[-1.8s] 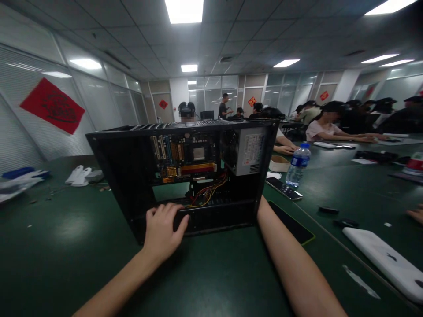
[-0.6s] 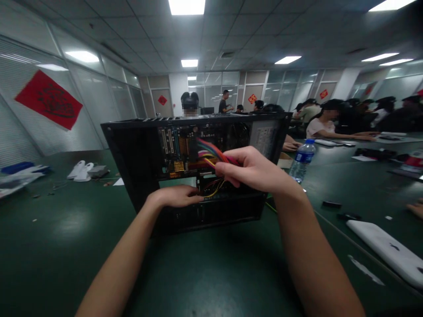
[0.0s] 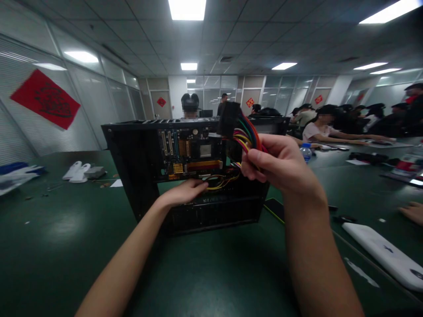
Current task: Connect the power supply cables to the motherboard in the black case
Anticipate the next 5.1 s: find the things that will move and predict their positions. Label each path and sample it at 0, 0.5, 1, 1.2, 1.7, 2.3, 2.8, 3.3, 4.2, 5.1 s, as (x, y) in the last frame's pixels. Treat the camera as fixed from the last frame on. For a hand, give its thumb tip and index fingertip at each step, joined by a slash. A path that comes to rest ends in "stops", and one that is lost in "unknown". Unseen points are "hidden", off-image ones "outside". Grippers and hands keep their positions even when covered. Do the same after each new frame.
multicolored motherboard power cable with black connector: (241, 128) (259, 131) (259, 143) (237, 141) (250, 148) (228, 158) (215, 162) (204, 167) (206, 171) (201, 174)
red and yellow peripheral power cables with white plugs: (214, 185) (195, 192) (172, 177) (191, 200) (215, 228) (210, 265) (203, 272) stops
left hand: (211, 185)/(210, 191) (197, 209)/(198, 199) (183, 156)/(184, 151) (198, 154)/(202, 144) (223, 183)/(226, 153) (218, 172)/(215, 170) (207, 174)/(200, 161) (200, 184)/(199, 147) (202, 187)/(205, 149) (196, 180)/(196, 160)
right hand: (245, 153)/(244, 162) (266, 152)/(255, 154) (259, 158)/(255, 163) (237, 157)/(222, 152) (255, 164)/(249, 174) (224, 156)/(224, 168) (209, 157)/(211, 172) (194, 182)/(199, 182) (199, 175)/(204, 186) (208, 172)/(198, 166)

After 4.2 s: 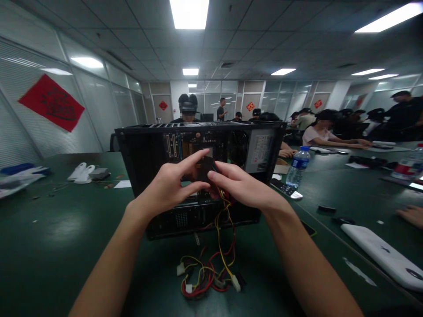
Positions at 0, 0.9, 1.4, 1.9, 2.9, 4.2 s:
multicolored motherboard power cable with black connector: (210, 171) (204, 175) (213, 180) (207, 189) stops
left hand: (207, 186)/(209, 151) (201, 180)/(199, 161) (203, 171)/(205, 165) (205, 185)/(201, 194) (204, 183)/(201, 188) (202, 183)/(200, 187)
right hand: (204, 174)/(208, 185) (212, 173)/(202, 166) (207, 172)/(202, 170) (210, 184)/(208, 181) (210, 182)/(208, 180) (210, 180)/(207, 178)

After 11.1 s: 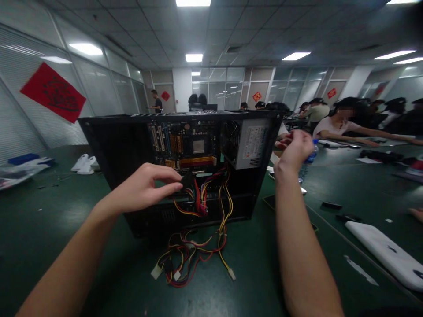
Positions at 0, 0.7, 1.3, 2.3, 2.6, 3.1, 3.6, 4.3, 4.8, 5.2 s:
multicolored motherboard power cable with black connector: (194, 189) (202, 165) (190, 169) (196, 168) (199, 183) (196, 181) (197, 184) stops
left hand: (183, 187)/(184, 188) (177, 187)/(184, 181) (181, 176)/(183, 155) (184, 175)/(185, 152) (188, 173)/(192, 154) (193, 171)/(190, 184) (196, 178)/(191, 187) (193, 179)/(188, 187) stops
right hand: (315, 132)/(295, 128) (192, 160)/(198, 163) (183, 161)/(186, 162) (201, 156)/(191, 147) (194, 173)/(183, 172) (198, 174)/(198, 174) (205, 176)/(202, 175) (206, 177)/(202, 176) stops

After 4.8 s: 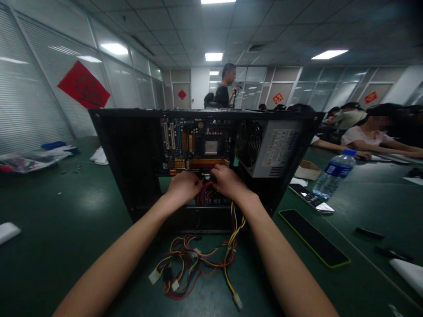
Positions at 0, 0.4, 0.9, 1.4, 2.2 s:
left hand: (203, 180)/(197, 187) (202, 181)/(198, 187) (200, 181)/(197, 186) (200, 179)/(196, 183) (203, 175)/(199, 178)

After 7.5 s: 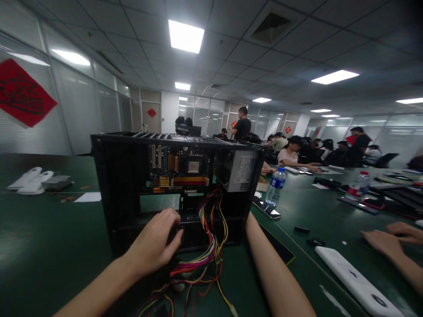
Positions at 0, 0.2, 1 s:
multicolored motherboard power cable with black connector: (195, 262) (192, 260) (148, 202)
red and yellow peripheral power cables with white plugs: (185, 293) (185, 293) (151, 264)
left hand: (180, 231)/(181, 227) (184, 281)/(179, 264) (144, 210)/(147, 208)

